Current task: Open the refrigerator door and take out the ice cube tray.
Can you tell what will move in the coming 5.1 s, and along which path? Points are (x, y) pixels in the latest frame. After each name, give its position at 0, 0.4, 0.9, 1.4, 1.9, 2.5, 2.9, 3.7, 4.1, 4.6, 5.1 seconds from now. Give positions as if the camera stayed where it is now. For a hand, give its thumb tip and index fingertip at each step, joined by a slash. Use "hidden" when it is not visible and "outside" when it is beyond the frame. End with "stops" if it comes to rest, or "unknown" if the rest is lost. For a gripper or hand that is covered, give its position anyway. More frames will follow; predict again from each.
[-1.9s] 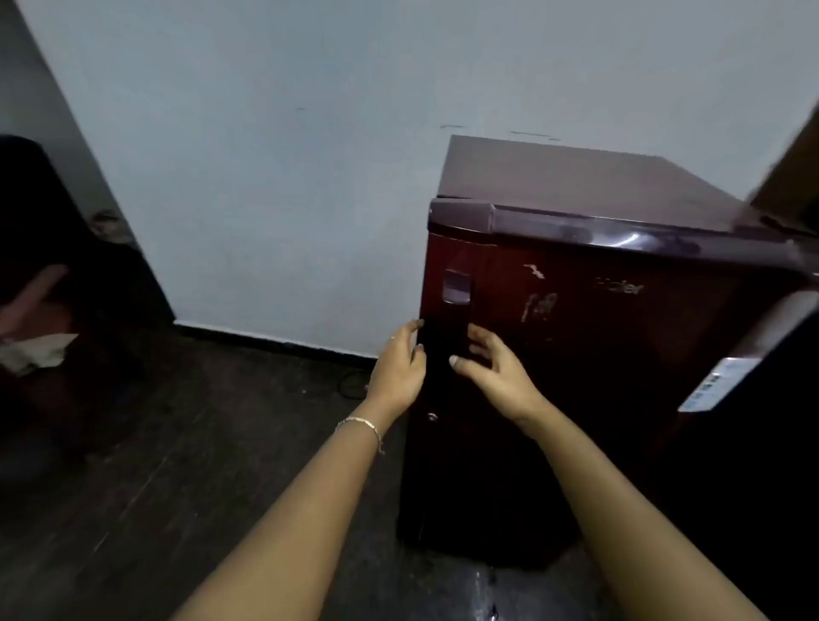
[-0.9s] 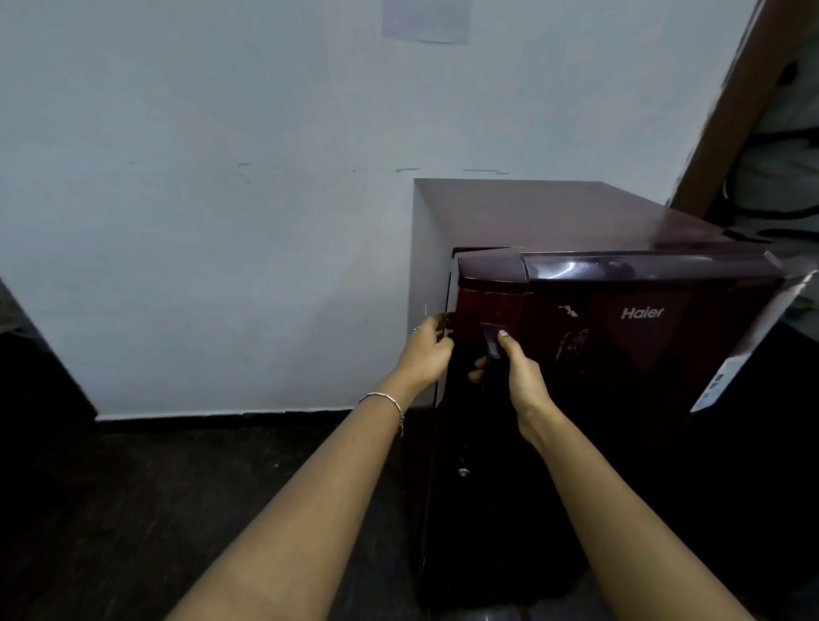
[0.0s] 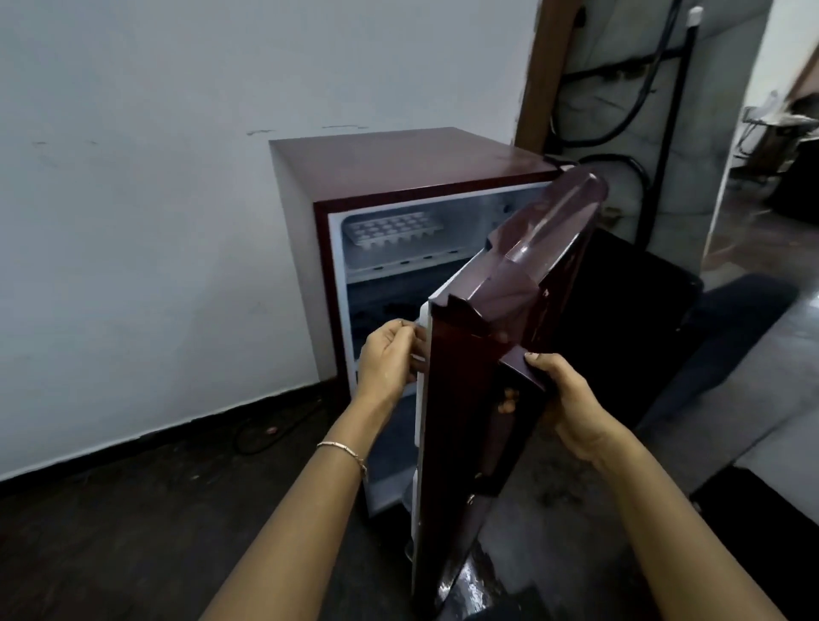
maroon refrigerator door: (499, 378) (592, 401) (627, 396) (621, 382) (616, 372) (623, 366) stops
white ice cube tray: (392, 229) (392, 229) (392, 229) (392, 229) (392, 229) (392, 229) (392, 229) (392, 229) (396, 229) (402, 228) (409, 238)
left hand: (408, 340)/(429, 343) (615, 407)/(609, 421) (780, 437)/(779, 395) (758, 433)/(810, 376) (783, 411)/outside (664, 370)/(660, 324) (479, 304)/(459, 281) (394, 233)/(376, 234) (389, 230)/(385, 233) (388, 236)/(377, 233) (373, 249)/(364, 249)
right hand: (523, 358)/(501, 376) (818, 368)/(800, 356) outside outside outside (731, 339)/(749, 286) (538, 303)/(534, 268) (439, 229)/(442, 222) (434, 228)/(430, 231) (434, 229)/(432, 229) (444, 232)/(447, 231)

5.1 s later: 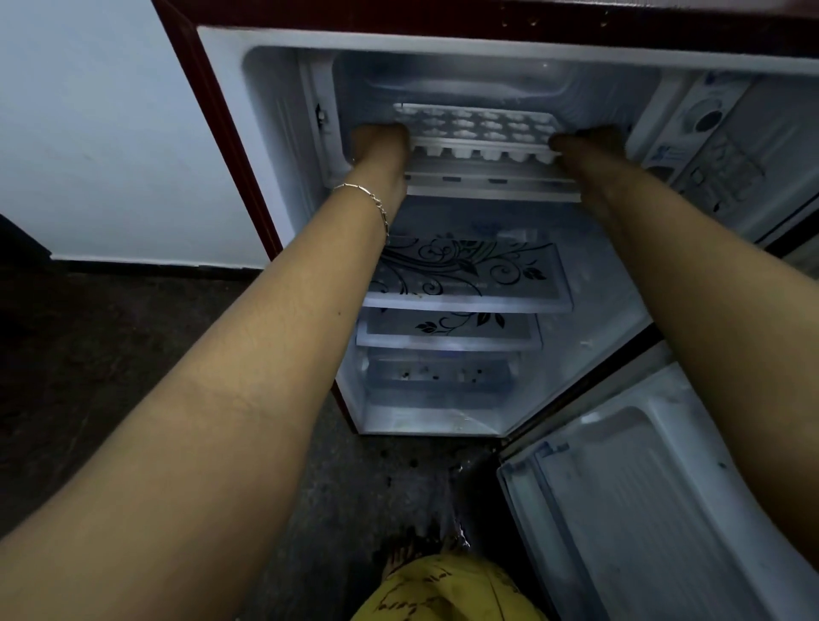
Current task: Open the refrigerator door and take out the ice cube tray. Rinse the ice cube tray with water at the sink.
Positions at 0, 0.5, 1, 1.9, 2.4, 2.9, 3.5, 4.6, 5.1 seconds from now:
white ice cube tray: (477, 132) (482, 177) (505, 282) outside outside hidden hidden hidden hidden
left hand: (398, 138)/(389, 134) (399, 185)/(398, 175) (401, 287)/(409, 265) outside outside outside unknown
right hand: (548, 139)/(559, 137) (569, 211)/(565, 189) (607, 327)/(612, 299) outside outside unknown

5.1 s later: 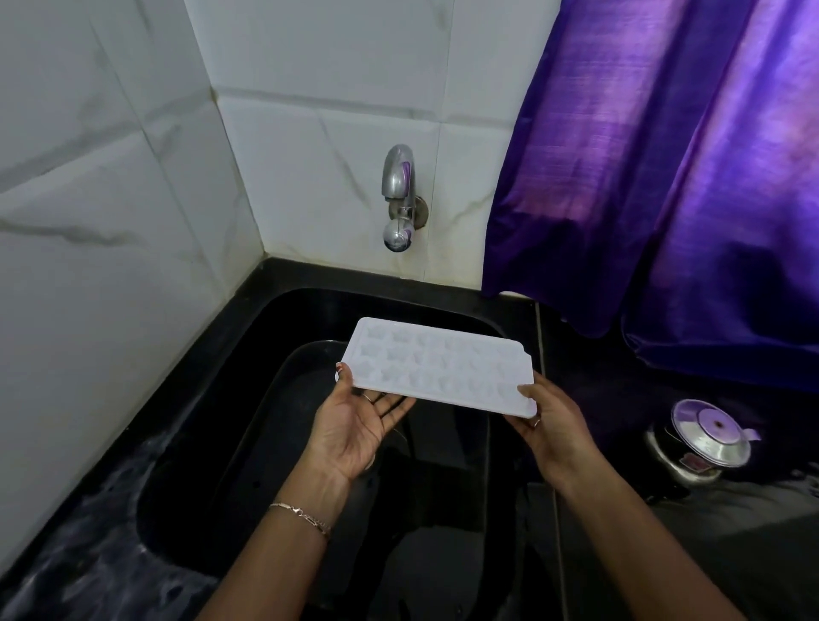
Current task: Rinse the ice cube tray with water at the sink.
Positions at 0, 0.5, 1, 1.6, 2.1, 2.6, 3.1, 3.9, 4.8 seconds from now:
white ice cube tray: (440, 366) (437, 354) (423, 341) (417, 340) (418, 336) (409, 329) (359, 313) (332, 302) (351, 309)
left hand: (349, 360)/(384, 360) (350, 354)/(382, 351) (336, 339)/(367, 334) (328, 336)/(360, 333) (328, 335)/(360, 331) (319, 330)/(353, 328) (269, 322)/(303, 316) (239, 308)/(277, 305) (259, 312)/(297, 309)
right hand: (518, 390)/(513, 368) (514, 363)/(511, 351) (422, 236)/(420, 240) (401, 223)/(395, 234) (397, 221)/(397, 234) (395, 219)/(397, 231) (395, 217)/(397, 232) (394, 218)/(396, 233) (416, 283)/(403, 285)

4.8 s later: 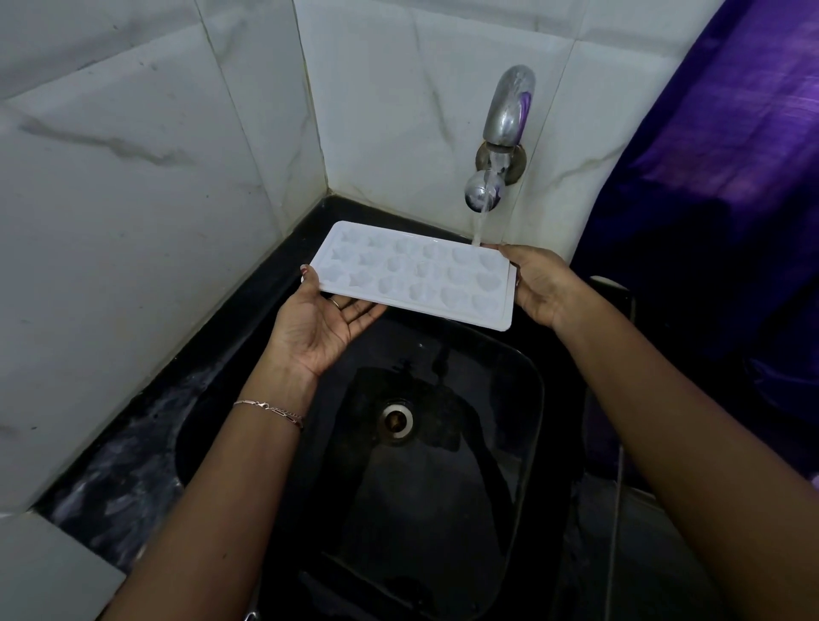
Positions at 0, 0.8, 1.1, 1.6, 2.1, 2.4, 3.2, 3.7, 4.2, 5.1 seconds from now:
white ice cube tray: (413, 274) (441, 285) (454, 290) (474, 296) (504, 302) (520, 307) (528, 279) (501, 272) (482, 278) (426, 250)
left hand: (312, 263)/(353, 265) (340, 270)/(377, 272) (356, 272)/(393, 276) (376, 278)/(413, 283) (406, 283)/(443, 289) (423, 287)/(460, 292) (434, 251)/(468, 261) (408, 250)/(445, 258) (388, 260)/(425, 265) (334, 241)/(371, 245)
right hand: (494, 255)/(478, 255) (522, 266)/(505, 266) (538, 271)/(520, 271) (559, 277)/(540, 277) (589, 284)/(569, 285) (605, 292)/(586, 290) (613, 262)/(593, 266) (584, 252)/(565, 262) (562, 256)/(546, 266) (512, 233)/(497, 239)

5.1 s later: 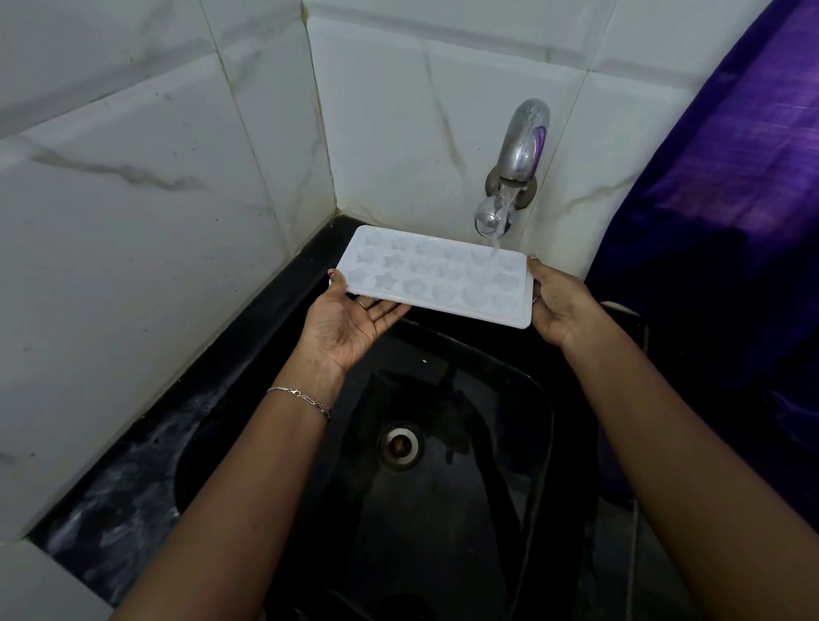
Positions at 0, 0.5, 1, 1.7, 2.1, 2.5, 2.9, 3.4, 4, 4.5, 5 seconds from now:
white ice cube tray: (435, 275) (418, 281) (415, 289) (464, 306) (506, 316) (536, 323) (542, 342) (440, 374) (379, 350) (399, 342) (485, 380)
left hand: (342, 265)/(379, 269) (323, 275)/(360, 276) (316, 285)/(355, 285) (364, 293)/(403, 297) (403, 299)/(444, 305) (429, 302)/(469, 308) (430, 319)/(473, 327) (330, 360)/(372, 359) (267, 343)/(312, 340) (288, 332)/(331, 329) (373, 356)/(416, 359)
right hand: (523, 259)/(507, 265) (503, 266)/(491, 269) (501, 274)/(490, 274) (554, 291)/(539, 293) (606, 304)/(588, 307) (636, 318)/(614, 317) (654, 336)/(626, 331) (558, 269)/(553, 270) (471, 199)/(475, 215) (481, 194)/(474, 223) (622, 384)/(596, 372)

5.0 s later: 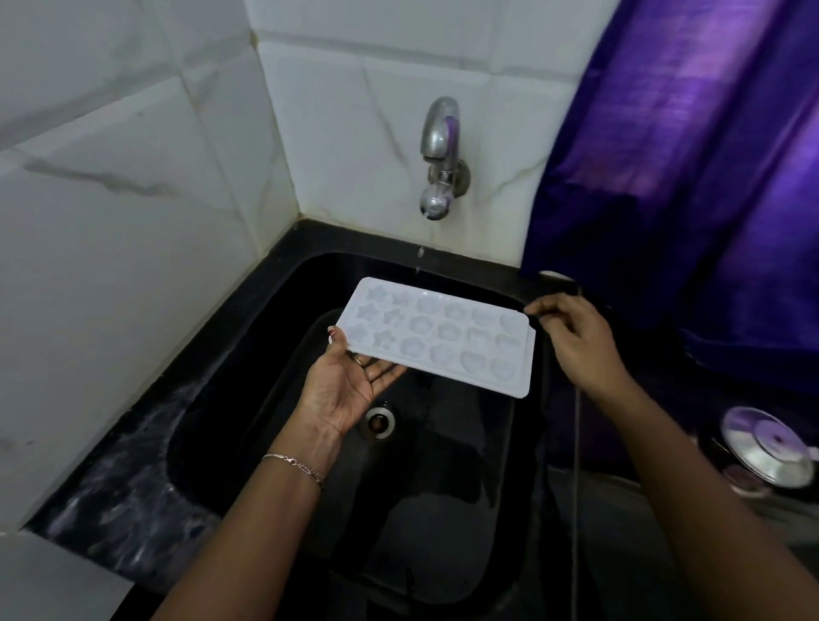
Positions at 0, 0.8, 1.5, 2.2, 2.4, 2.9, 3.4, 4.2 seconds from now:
white ice cube tray: (438, 335) (501, 386) (482, 371) (457, 348) stops
left hand: (339, 324)/(378, 325) (398, 372)/(435, 371) (378, 364)/(420, 362) (352, 345)/(393, 341) (353, 343)/(393, 341) stops
right hand: (547, 322)/(524, 314) (594, 392)/(591, 386) (585, 366)/(563, 360) (538, 329)/(507, 328) (534, 325)/(498, 325) (540, 318)/(505, 325) (535, 324)/(501, 327) (492, 328)/(464, 321)

